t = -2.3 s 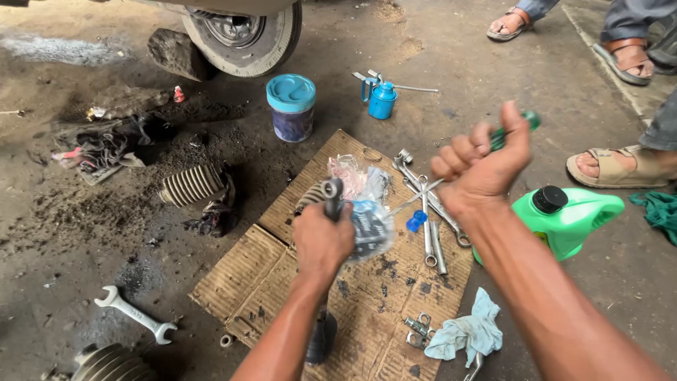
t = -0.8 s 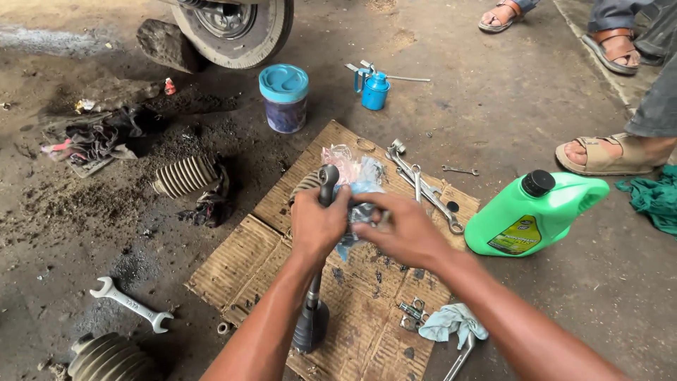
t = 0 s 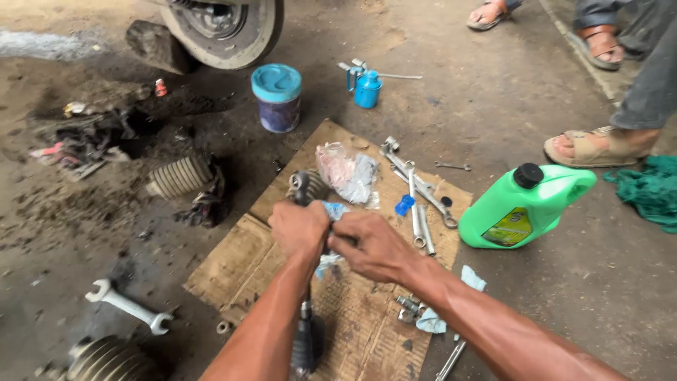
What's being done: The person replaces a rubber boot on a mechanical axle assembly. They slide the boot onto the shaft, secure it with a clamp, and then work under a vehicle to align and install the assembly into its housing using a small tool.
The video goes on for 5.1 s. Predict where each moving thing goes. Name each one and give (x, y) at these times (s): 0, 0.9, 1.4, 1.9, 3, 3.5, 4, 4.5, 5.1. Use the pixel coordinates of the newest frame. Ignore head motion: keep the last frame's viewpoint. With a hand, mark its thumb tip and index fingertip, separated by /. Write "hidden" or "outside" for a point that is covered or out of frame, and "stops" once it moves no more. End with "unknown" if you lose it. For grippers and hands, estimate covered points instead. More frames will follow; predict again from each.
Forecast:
axle shaft with black boot: (306, 294) (333, 195) (286, 289) (303, 286) (296, 288) (292, 291) (256, 280) (261, 281) (305, 244)
new black rubber boot: hidden hidden (341, 239) hidden (357, 195) (371, 201) (452, 236) (417, 259) (383, 184)
clear and blue plastic bag: (332, 238) (358, 247) (336, 239) (336, 251) (350, 181) (351, 191) (285, 176) (217, 87) (225, 67)
left hand: (310, 205)/(300, 211) (348, 210)/(337, 210) (314, 200)/(301, 204) (343, 203)/(342, 210) (335, 195)/(330, 210) (331, 206)/(324, 213) (261, 196)/(255, 201) (257, 195)/(257, 194) (340, 159)/(333, 181)
right hand: (333, 239)/(348, 249) (350, 229)/(369, 233) (349, 212)/(358, 212) (354, 245)/(347, 211) (371, 177)/(373, 181) (370, 187)/(361, 193) (437, 206)/(428, 208) (400, 239)/(403, 244) (379, 186)/(383, 162)

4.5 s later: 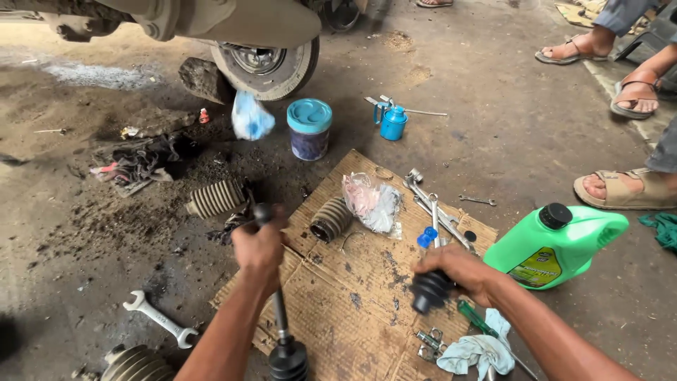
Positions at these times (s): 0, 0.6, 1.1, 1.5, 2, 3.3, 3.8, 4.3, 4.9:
axle shaft with black boot: (278, 298) (322, 265) (325, 262) (324, 272) (324, 272) (309, 295) (313, 284) (314, 290) (308, 266)
new black rubber boot: (432, 288) (400, 211) (396, 178) (372, 184) (365, 187) (329, 189) (328, 184) (343, 189) (295, 204)
clear and blue plastic bag: (252, 116) (263, 102) stops
left hand: (280, 215)/(280, 214) (359, 186)/(352, 206) (362, 218)/(348, 194) (392, 230)/(354, 179) (367, 195)/(356, 175) (334, 194)/(339, 201) (332, 189)/(335, 184) (343, 191)/(341, 192) (297, 210)/(302, 200)
right hand: (415, 266)/(418, 272) (395, 213)/(400, 190) (378, 205)/(384, 149) (351, 222)/(358, 171) (361, 196)/(343, 166) (341, 193)/(323, 176) (349, 189)/(312, 161) (350, 181)/(325, 161) (308, 198)/(283, 179)

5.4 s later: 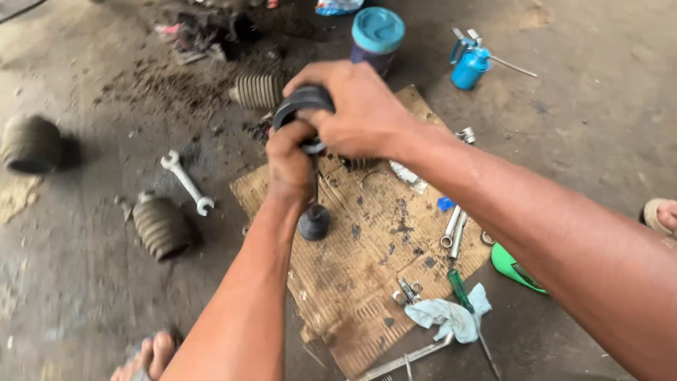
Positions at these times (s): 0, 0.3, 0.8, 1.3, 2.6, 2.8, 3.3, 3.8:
axle shaft with black boot: (314, 196) hidden hidden hidden (291, 241) (275, 256) (276, 259) (270, 266)
new black rubber boot: (305, 114) (342, 125) (357, 138) (371, 131) (345, 191) (329, 215) (296, 197) (307, 204)
left hand: (305, 128)/(318, 123) (345, 135)/(358, 136) (358, 147)/(377, 150) (376, 142)/(384, 147) (344, 161)/(342, 214) (329, 196)/(329, 231) (284, 185)/(298, 221) (302, 197)/(308, 223)
right hand: (313, 106)/(297, 85) (353, 122)/(335, 107) (359, 128)/(346, 115) (368, 115)/(352, 109) (359, 178)/(338, 189) (356, 205)/(324, 227) (245, 305)/(273, 283) (276, 287)/(300, 249)

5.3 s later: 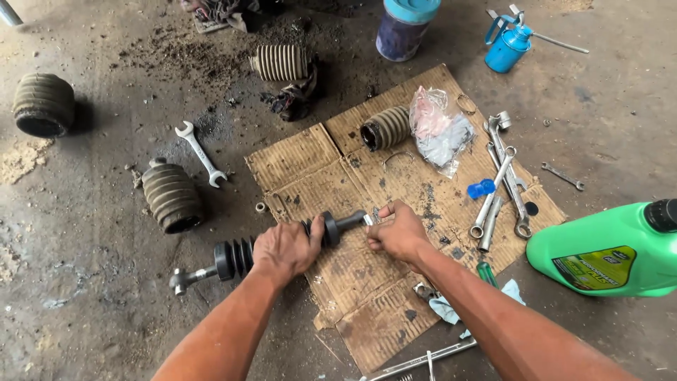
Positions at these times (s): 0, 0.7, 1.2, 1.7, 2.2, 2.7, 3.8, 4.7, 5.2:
axle shaft with black boot: (277, 251) (274, 247) (273, 246) (274, 247) (272, 250) (278, 241) (281, 237) (280, 235) (278, 241)
light blue rag: (450, 310) (450, 310) (450, 310) (450, 310) (450, 310) (450, 310) (450, 310) (450, 310) (477, 309)
small steel pin: (368, 219) (366, 231) (360, 219) (363, 216) (365, 222) (374, 217) (372, 232) stops
left hand: (315, 219)/(296, 253) (320, 230)/(295, 249) (323, 239)/(293, 251) (325, 239)/(298, 245) (326, 243)/(296, 245) (332, 233)/(303, 241) (333, 230)/(299, 223) (332, 227)/(299, 218) (333, 229)/(305, 212)
right hand: (370, 229)/(381, 215) (371, 250)/(364, 213) (367, 243)/(371, 235) (366, 242)/(367, 214) (369, 239)/(364, 210) (398, 210)/(390, 181) (395, 125)/(364, 124) (398, 181)/(386, 150) (466, 298)/(452, 270)

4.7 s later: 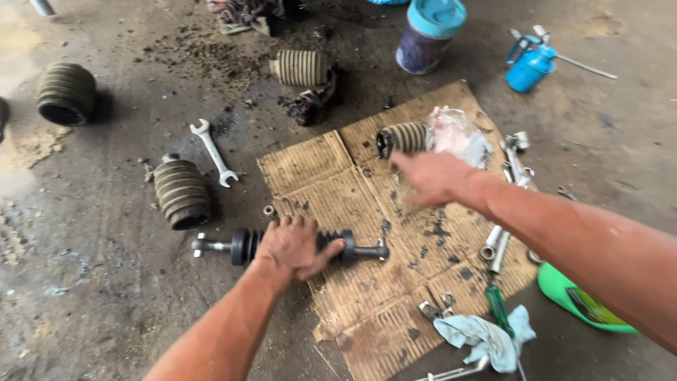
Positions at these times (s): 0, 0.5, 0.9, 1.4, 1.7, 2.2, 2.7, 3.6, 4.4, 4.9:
new black rubber boot: (335, 246) (338, 255) (340, 258) (343, 262) (343, 262) (343, 262) (343, 262) hidden hidden hidden
light blue rag: (482, 338) (498, 365) (411, 239) (370, 215) (367, 239) (378, 236) (420, 245) (383, 249) (384, 253) (390, 250)
left hand: (344, 243)/(309, 231) (345, 246)/(317, 226) (384, 207)/(399, 224) (328, 165)/(371, 175) (343, 187)/(351, 197) (346, 177)/(338, 191) (389, 211)/(381, 220) (379, 281)/(366, 226) (374, 271)/(356, 231) (379, 272)/(357, 236)
right hand: (414, 201)/(403, 168) (478, 330)/(464, 298) (416, 190)/(411, 164) (388, 226)/(373, 201) (370, 237)/(376, 238) (381, 220)/(374, 214) (418, 227)/(409, 217) (372, 249)/(386, 255) (372, 245)/(388, 249) (382, 254)/(386, 239)

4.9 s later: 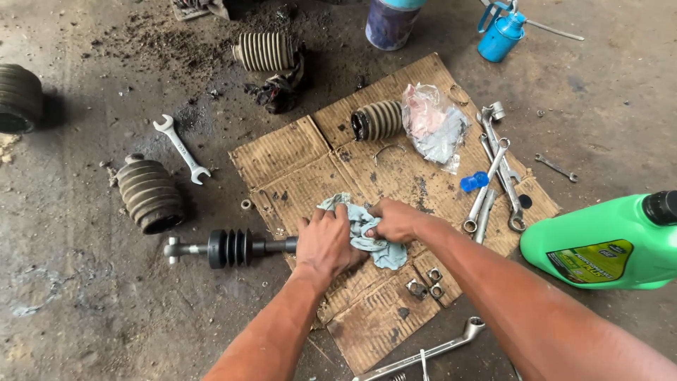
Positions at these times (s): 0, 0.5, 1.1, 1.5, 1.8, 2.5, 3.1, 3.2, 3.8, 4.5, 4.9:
light blue rag: (367, 230) (376, 228) (364, 240) (369, 239) (377, 225) (367, 245) (378, 225) (371, 244) (390, 235) (380, 307) (380, 307)
left hand: (363, 255)/(338, 221) (367, 254)/(340, 222) (362, 259)/(343, 216) (359, 260)/(342, 213) (365, 255)/(343, 210) (357, 263)/(347, 216) (363, 262)/(349, 215) (362, 265)/(349, 215) (350, 258)/(370, 231) (361, 249)/(354, 239) (368, 243)/(351, 218)
right hand: (365, 237)/(368, 221) (375, 228)/(374, 207) (363, 233)/(363, 223) (379, 235)/(355, 215) (391, 225)/(369, 206) (366, 242)/(351, 230) (374, 221)/(370, 217) (365, 241)/(369, 233) (389, 228)/(386, 222) (387, 253)/(386, 249) (390, 267)/(397, 261)

